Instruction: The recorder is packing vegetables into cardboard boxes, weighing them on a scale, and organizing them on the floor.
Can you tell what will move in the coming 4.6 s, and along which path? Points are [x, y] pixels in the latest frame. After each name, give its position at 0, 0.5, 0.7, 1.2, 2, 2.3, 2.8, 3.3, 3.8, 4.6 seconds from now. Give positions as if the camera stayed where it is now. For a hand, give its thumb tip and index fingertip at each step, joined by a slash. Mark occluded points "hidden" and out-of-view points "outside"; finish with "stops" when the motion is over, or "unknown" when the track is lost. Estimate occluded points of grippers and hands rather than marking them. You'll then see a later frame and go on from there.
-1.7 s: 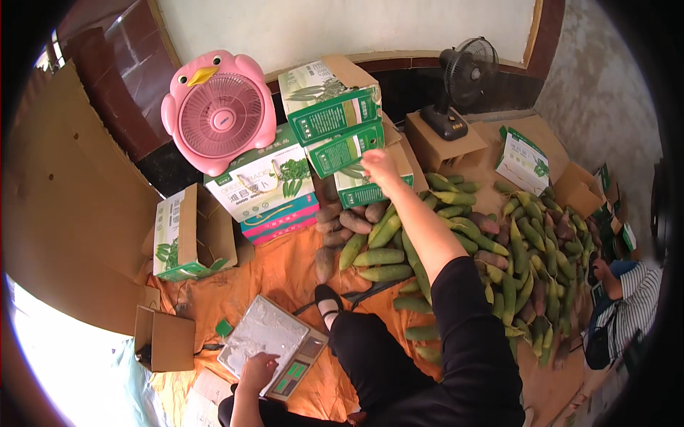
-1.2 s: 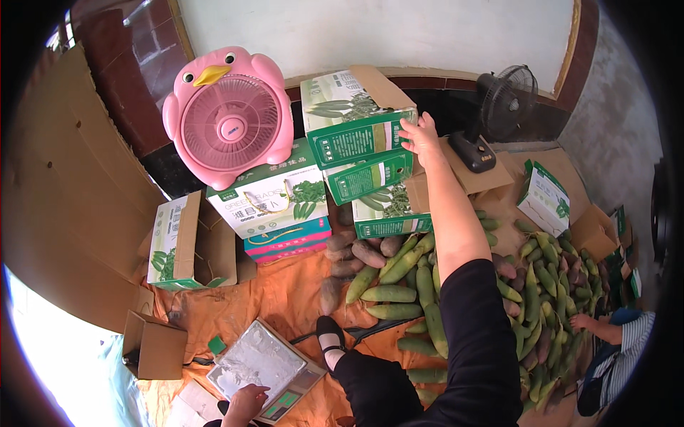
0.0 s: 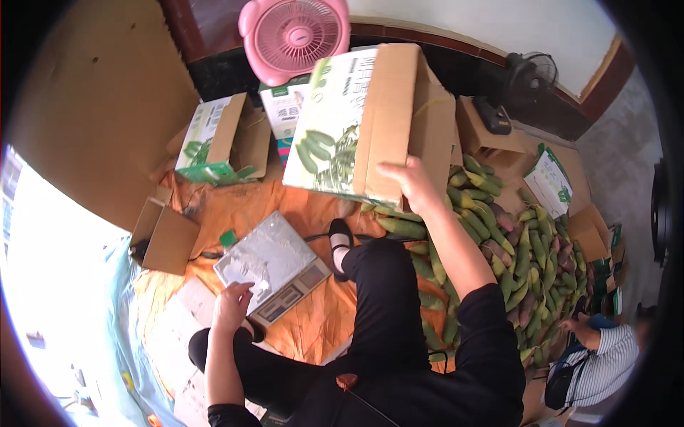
green-and-white carton with brown flaps: [369, 126] [228, 223] [237, 246] [241, 247] [236, 244] [241, 250] [241, 249] [240, 246] stops
green radish with pale yellow tip: hidden hidden hidden hidden [417, 321] [417, 322] [420, 320] [374, 209] [242, 259] hidden
left hand: [250, 294]/[252, 287] [237, 296]/[232, 281] [240, 301]/[227, 276] [240, 304]/[242, 291] [237, 304]/[236, 295] [242, 306]/[242, 298] [247, 305]/[246, 297] [248, 302]/[249, 294] [241, 299]/[239, 294] [235, 299]/[234, 295]
right hand: [381, 164]/[376, 157] [287, 252]/[287, 247] [300, 254]/[298, 252] [346, 204]/[341, 194] [414, 319]/[417, 311] [414, 325]/[420, 313] [415, 329]/[420, 316] [376, 220]/[382, 189] [245, 257]/[243, 255] [458, 286]/[467, 284]

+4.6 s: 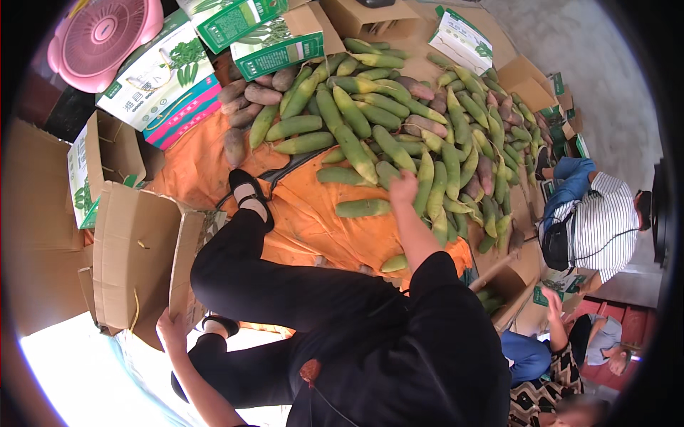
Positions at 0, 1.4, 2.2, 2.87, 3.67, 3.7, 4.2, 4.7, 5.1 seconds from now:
slender green radish: [389, 176] [300, 208] [286, 189] [149, 288] hidden hidden hidden hidden hidden
green radish with blunt end: [342, 176] [342, 176] [342, 176] [342, 176] [331, 176] [334, 177] [309, 211] [305, 210] [292, 185]
right hand: [393, 177]/[402, 170] [322, 211]/[319, 195] [320, 205]/[317, 185] [159, 277]/[154, 273] [354, 192]/[357, 188] [359, 194]/[363, 189] [323, 221]/[330, 203] [314, 227]/[321, 207] [300, 209]/[298, 184]

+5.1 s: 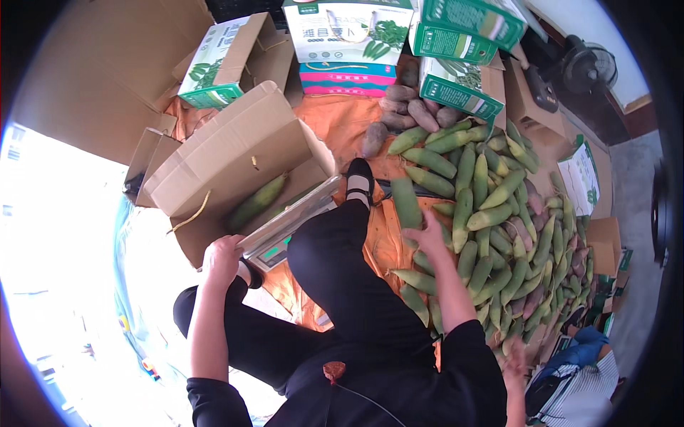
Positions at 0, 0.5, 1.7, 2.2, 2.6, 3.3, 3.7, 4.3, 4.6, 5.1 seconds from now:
green radish with blunt end: [407, 208] [236, 179] hidden hidden hidden hidden hidden hidden hidden hidden
thick green radish: hidden hidden [478, 265] [472, 260] [455, 184] [289, 180] stops
tapered green radish: [417, 281] [417, 281] [417, 281] [417, 281] [417, 281] [419, 280] [421, 280] [427, 283] [426, 283] [409, 229]
left hand: [241, 250]/[244, 241] [236, 245]/[236, 235] [228, 245]/[230, 233] [235, 244]/[237, 236] [241, 245]/[244, 235] [236, 245]/[238, 235] [233, 241]/[235, 230] [240, 248]/[244, 240] stops
right hand: [404, 233]/[414, 212] [267, 179]/[259, 160] [468, 270]/[491, 261] [467, 269]/[483, 254] [460, 203]/[500, 174] [325, 173]/[340, 151] [406, 270]/[410, 263] [402, 282]/[399, 271] [411, 284]/[406, 273] [409, 229]/[411, 201]

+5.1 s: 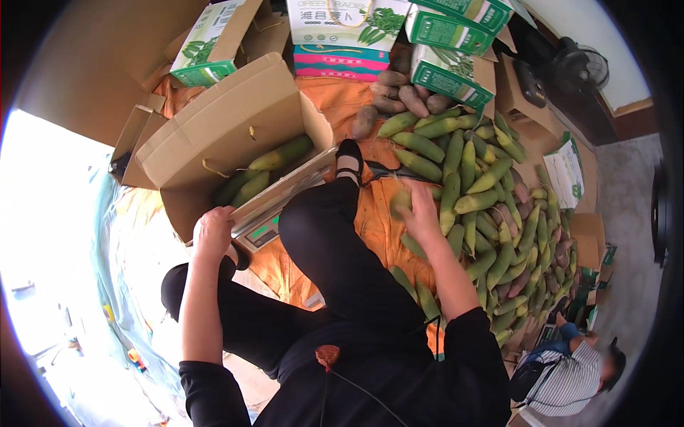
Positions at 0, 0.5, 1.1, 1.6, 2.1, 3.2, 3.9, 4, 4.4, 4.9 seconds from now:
tapered green radish: [402, 205] [272, 147] hidden hidden hidden hidden hidden hidden hidden hidden
long green radish: [449, 203] [449, 203] [449, 203] [449, 203] [449, 203] [395, 174] [376, 163] stops
plump green radish with thin root: [455, 241] [455, 241] [455, 241] [455, 241] [455, 241] [455, 241] [443, 243] [444, 239] [438, 248] [364, 120]
left hand: [233, 224]/[234, 214] [232, 217]/[231, 212] [223, 218]/[225, 208] [223, 216]/[225, 206] [212, 224]/[214, 213] [213, 224]/[215, 214] [213, 224]/[215, 213] [212, 223]/[213, 214] [231, 226]/[232, 218] [229, 223]/[229, 207]
right hand: [400, 206]/[404, 179] [212, 167]/[193, 138] [394, 213]/[394, 210] [412, 262]/[412, 262] [419, 234]/[420, 233] [399, 235]/[399, 237] [436, 258]/[452, 253] [435, 254]/[450, 248] [431, 257]/[443, 249] [383, 152]/[388, 109]

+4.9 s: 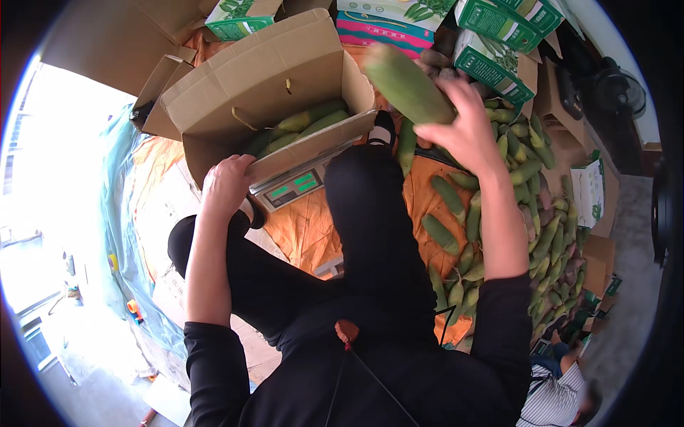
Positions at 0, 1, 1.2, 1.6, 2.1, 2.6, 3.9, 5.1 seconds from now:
green-and-white carton with brown flaps: [269, 105] [268, 108] [274, 104] [272, 107] [296, 97] [272, 104] [255, 118] [264, 125]
plump green radish with thin root: [408, 89] [262, 138] stops
curved green radish: [449, 197] [449, 197] [449, 197] [449, 197] [449, 197] [439, 188] [473, 157] [300, 110]
right hand: [424, 125]/[434, 82] [436, 127]/[441, 116] [436, 183]/[439, 181] [407, 216]/[410, 219] [413, 210]/[415, 209] [439, 199]/[447, 186] [476, 159]/[501, 144] [366, 76]/[374, 64]

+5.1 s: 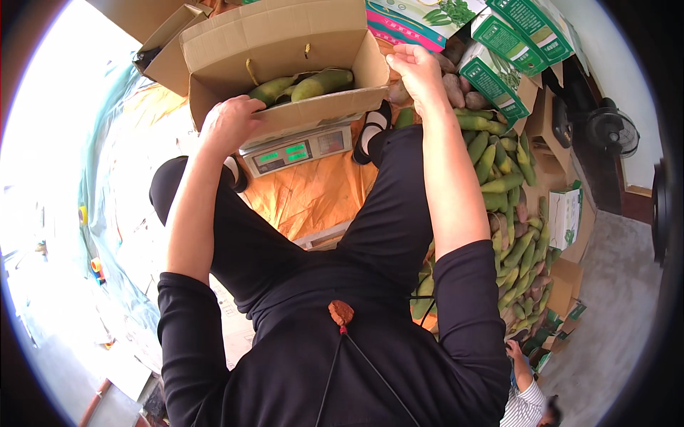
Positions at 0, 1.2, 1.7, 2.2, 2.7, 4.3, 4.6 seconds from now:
green-and-white carton with brown flaps: [286, 73] [264, 69] [214, 63] [128, 260] [222, 338] hidden hidden
green-and-white carton with green flaps: [534, 27] [534, 27] [534, 27] [534, 27] [534, 27] [546, 19] [548, 21]
left hand: [254, 123]/[260, 107] [209, 127]/[197, 132] [167, 121]/[165, 132] [149, 299]/[153, 305] [173, 324]/[172, 325] [270, 130]/[271, 125] [271, 129]/[272, 124]
right hand: [386, 57]/[394, 49] [362, 70]/[377, 70] [327, 27]/[337, 28] [182, 178]/[194, 166] [192, 273]/[201, 265] [562, 51]/[566, 61] [560, 51]/[559, 54]

